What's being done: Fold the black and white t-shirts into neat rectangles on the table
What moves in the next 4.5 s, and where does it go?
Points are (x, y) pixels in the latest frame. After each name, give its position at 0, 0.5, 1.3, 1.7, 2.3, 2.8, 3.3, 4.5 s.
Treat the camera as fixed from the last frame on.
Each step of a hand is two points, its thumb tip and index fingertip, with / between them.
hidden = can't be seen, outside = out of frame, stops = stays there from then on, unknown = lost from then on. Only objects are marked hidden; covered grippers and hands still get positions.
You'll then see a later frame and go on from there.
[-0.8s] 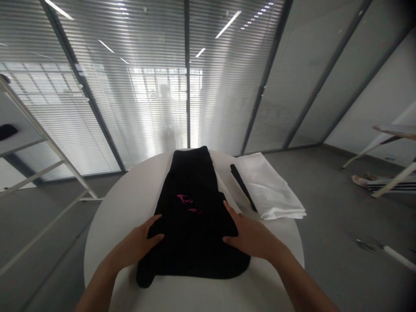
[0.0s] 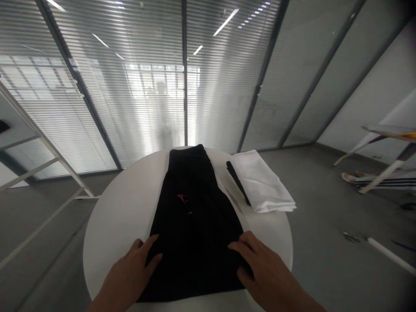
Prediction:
black t-shirt with pink print: (190, 221) (191, 220) (191, 222) (192, 227) (193, 230) (193, 226) (195, 225) (195, 221)
left hand: (158, 254)/(158, 235) (172, 270)/(193, 234) (127, 290)/(163, 265) (135, 290)/(166, 271) unknown
right hand: (246, 266)/(228, 248) (215, 262)/(204, 254) (240, 299)/(210, 282) (270, 306)/(243, 288) (260, 303)/(247, 297) (215, 204)/(218, 195) (224, 225)/(218, 219) (215, 189)/(218, 186)

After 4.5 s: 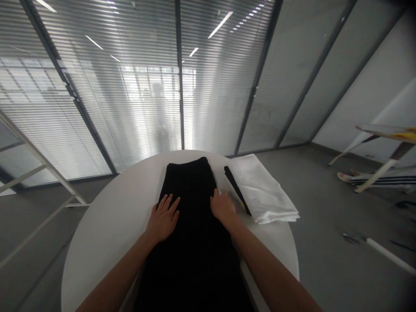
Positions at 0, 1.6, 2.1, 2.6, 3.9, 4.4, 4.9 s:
black t-shirt with pink print: (192, 234) (189, 214) (189, 216) (189, 210) (187, 222) stops
left hand: (178, 211)/(179, 197) (170, 178)/(168, 180) (169, 175)/(168, 173) (167, 167)/(165, 162) (162, 168)/(165, 171) (176, 178)/(174, 171) (185, 182)/(181, 173)
right hand: (213, 197)/(216, 193) (206, 171)/(207, 174) (204, 169)/(203, 170) (208, 157)/(206, 155) (207, 165)/(202, 166) (190, 180)/(194, 172) (189, 192)/(192, 174)

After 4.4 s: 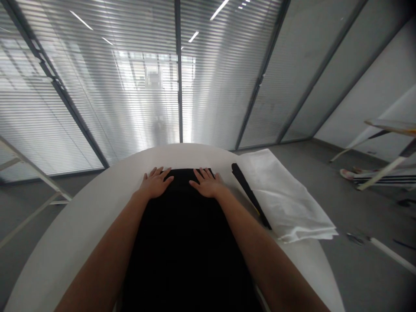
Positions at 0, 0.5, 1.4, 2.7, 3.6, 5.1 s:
black t-shirt with pink print: (185, 237) (186, 237) (185, 236) (186, 237) (181, 230) (183, 241)
left hand: (173, 178)/(170, 169) (184, 183)/(179, 171) (166, 178)/(160, 169) (157, 178)/(151, 179) (150, 161)/(147, 156) (181, 180)/(179, 175)
right hand: (190, 181)/(195, 170) (189, 196)/(192, 173) (202, 162)/(200, 164) (205, 174)/(206, 173) (208, 155)/(211, 153) (200, 175)/(202, 175)

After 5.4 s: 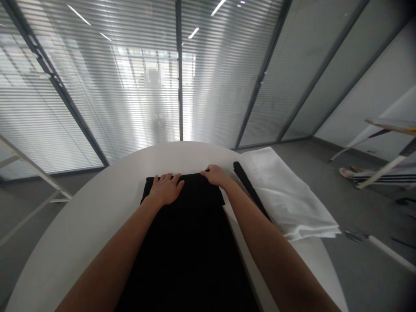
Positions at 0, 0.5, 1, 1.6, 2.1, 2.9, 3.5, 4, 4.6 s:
black t-shirt with pink print: (185, 238) (186, 239) (185, 240) (183, 236) (178, 229) (177, 242) (177, 242) (177, 252) (176, 263)
left hand: (185, 181)/(181, 174) (184, 182)/(180, 174) (168, 181)/(165, 180) (150, 180)/(150, 175) (149, 167)/(146, 161) (149, 190)/(149, 180) (152, 197)/(141, 198) (138, 214)/(130, 212) (130, 246)/(123, 233)
right hand: (201, 171)/(204, 174) (198, 172)/(200, 171) (202, 174)/(204, 176) (202, 165)/(202, 164) (205, 160)/(205, 160) (205, 190)/(202, 184) (194, 206)/(192, 193) (209, 247)/(193, 231) (222, 293)/(205, 282)

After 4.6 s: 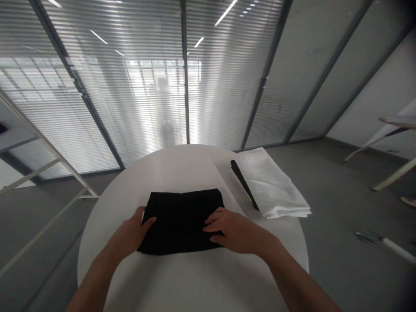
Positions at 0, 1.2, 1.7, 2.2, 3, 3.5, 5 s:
black t-shirt with pink print: (183, 222) (189, 221) (185, 222) (184, 221) (252, 146) (264, 180) (268, 182)
left hand: (153, 215)/(147, 209) (167, 201)/(162, 194) (148, 197)/(146, 192) (147, 200)/(143, 193) stops
right hand: (212, 238)/(202, 234) (212, 194)/(220, 191) (208, 198)/(209, 189) (208, 202)/(204, 194) (280, 143)/(289, 138) (286, 198)/(311, 191) unknown

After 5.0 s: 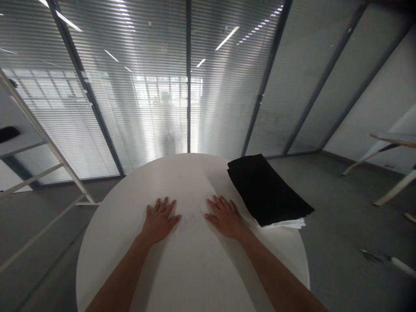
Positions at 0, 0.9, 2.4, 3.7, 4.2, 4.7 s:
black t-shirt with pink print: (266, 190) (266, 190) (264, 189) (194, 191) (190, 203) (188, 205)

